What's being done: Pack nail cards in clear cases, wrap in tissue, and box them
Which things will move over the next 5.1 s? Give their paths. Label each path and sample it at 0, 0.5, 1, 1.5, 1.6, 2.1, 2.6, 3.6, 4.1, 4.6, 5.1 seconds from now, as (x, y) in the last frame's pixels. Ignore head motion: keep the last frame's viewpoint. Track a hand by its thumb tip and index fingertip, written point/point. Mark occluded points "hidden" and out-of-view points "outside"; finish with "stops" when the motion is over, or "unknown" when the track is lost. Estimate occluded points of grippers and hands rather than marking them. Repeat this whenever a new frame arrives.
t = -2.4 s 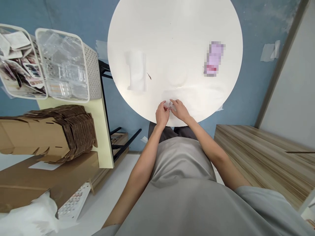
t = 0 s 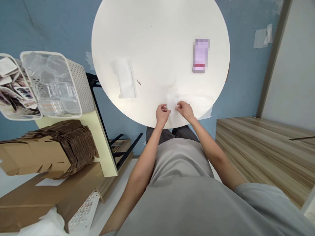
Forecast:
white tissue wrapping sheet: (184, 104) (189, 108) (173, 108) (170, 107) (170, 107) (173, 106) (171, 104) (176, 101) (156, 101) (133, 81) (126, 77)
left hand: (170, 110)/(167, 105) (185, 113)/(181, 105) (161, 113)/(156, 111) (158, 113)/(155, 110) (162, 112)/(158, 110) (176, 112)/(169, 106) (172, 112)/(164, 106) (172, 110)/(172, 104) (150, 106)/(151, 104) (121, 85)/(123, 82) (98, 97)/(101, 93)
right hand: (177, 109)/(176, 106) (187, 107)/(187, 109) (167, 107)/(164, 106) (166, 109)/(166, 111) (169, 109)/(168, 110) (175, 109)/(177, 110) (172, 108)/(174, 110) (178, 110)/(177, 112) (155, 106)/(160, 108) (127, 81)/(132, 83) (118, 91)/(122, 93)

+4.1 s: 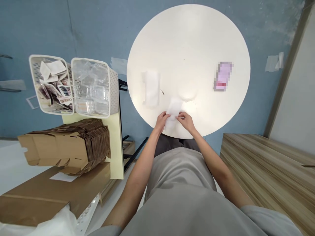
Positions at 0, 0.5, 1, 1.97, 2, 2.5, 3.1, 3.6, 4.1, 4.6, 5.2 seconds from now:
white tissue wrapping sheet: (174, 109) (156, 89) (153, 86) stops
brown cardboard mailer box: (57, 149) (57, 149) (57, 149) (65, 146) (65, 145) (55, 149) (32, 139) (90, 122) (179, 103) (188, 104) (189, 101)
left hand: (171, 115)/(171, 113) (147, 92)/(149, 90) (130, 102)/(131, 98) (92, 151)/(94, 144) (93, 151)/(95, 144) (81, 159)/(83, 150) (71, 169)/(71, 162) (84, 154)/(94, 141) (158, 118)/(156, 116) (168, 111)/(168, 105) (177, 104)/(176, 99)
right hand: (176, 116)/(179, 118) (154, 90)/(158, 92) (149, 99)/(150, 101) (87, 147)/(91, 148) (86, 147)/(90, 147) (65, 153)/(82, 145) (45, 148)/(68, 142) (116, 140)/(128, 134) (199, 120)/(201, 118) (204, 114)/(208, 111) (195, 104)/(200, 95)

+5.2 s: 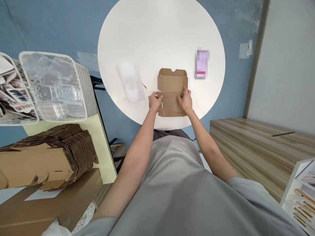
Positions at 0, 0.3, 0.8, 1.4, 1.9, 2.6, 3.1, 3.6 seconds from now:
left hand: (161, 97)/(159, 93) (158, 99)/(159, 96) (157, 105)/(156, 102) (163, 107)/(161, 103) (160, 107)/(161, 105) (162, 110)/(163, 106) (163, 110)/(160, 104) (150, 105)/(151, 106)
right hand: (178, 95)/(183, 86) (172, 103)/(180, 88) (173, 115)/(177, 96) (175, 114)/(176, 96) (172, 114)/(178, 97) (180, 106)/(181, 105) (181, 106)/(181, 106) (178, 102)/(178, 107)

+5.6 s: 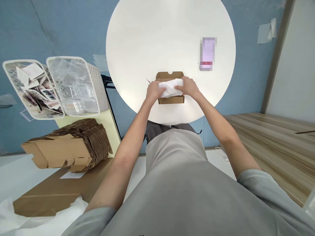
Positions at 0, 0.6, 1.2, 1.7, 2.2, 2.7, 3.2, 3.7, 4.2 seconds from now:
white tissue wrapping sheet: (171, 88) (171, 102) (172, 107) (169, 99) (167, 97) (167, 92) (172, 106) stops
brown cardboard mailer box: (171, 96) (171, 96) (171, 96) (171, 96) (171, 96) (171, 96) (170, 100) (171, 105) (170, 104)
left hand: (164, 88)/(162, 85) (165, 103)/(163, 97) (165, 109)/(164, 104) (162, 103)/(162, 97) (162, 99)/(160, 95) (158, 94)/(157, 88) (166, 105)/(166, 102) (168, 110)/(167, 101) (170, 108)/(169, 100)
right hand: (172, 86)/(177, 82) (173, 102)/(178, 98) (176, 108)/(179, 104) (175, 100)/(178, 96) (173, 96)/(175, 93) (173, 92)/(175, 90) (178, 106)/(179, 104) (180, 104)/(181, 100) (176, 105)/(175, 105)

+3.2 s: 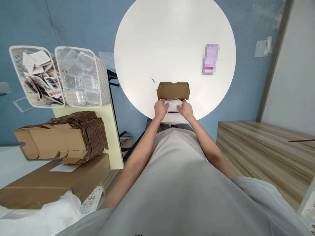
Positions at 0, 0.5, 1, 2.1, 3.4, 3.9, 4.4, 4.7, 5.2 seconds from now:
brown cardboard mailer box: (173, 96) (174, 100) (174, 99) (174, 103) (176, 117) (177, 114) (175, 114) (173, 116) (173, 114)
left hand: (167, 104)/(168, 101) (169, 109)/(169, 100) (171, 107)/(170, 100) (162, 104)/(158, 99) (173, 110)/(167, 98) (172, 108)/(166, 96) (171, 108)/(166, 96) (168, 111)/(164, 99) (165, 110)/(164, 99)
right hand: (179, 106)/(180, 104) (181, 104)/(182, 100) (177, 104)/(176, 104) (173, 102)/(174, 103) (182, 110)/(179, 108) (182, 99)/(183, 99) (182, 99)/(182, 101) (181, 110)/(182, 100) (180, 108)/(182, 98)

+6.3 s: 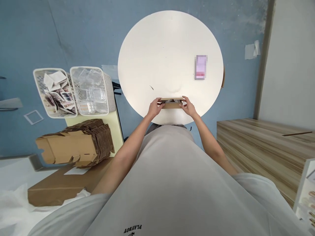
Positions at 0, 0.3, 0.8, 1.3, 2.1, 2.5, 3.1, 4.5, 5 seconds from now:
left hand: (164, 104)/(163, 99) (164, 107)/(163, 102) (162, 107)/(164, 101) (161, 107)/(164, 100) (159, 106)/(163, 102) (160, 105)/(164, 101) (160, 105)/(165, 101) (162, 105)/(163, 99) (159, 114)/(160, 108)
right hand: (179, 105)/(181, 98) (181, 105)/(180, 103) (175, 111)/(179, 107) (175, 111)/(178, 107) (175, 111)/(179, 105) (177, 112)/(178, 106) (177, 109)/(178, 109) (178, 112)/(177, 115) (177, 116)/(176, 114)

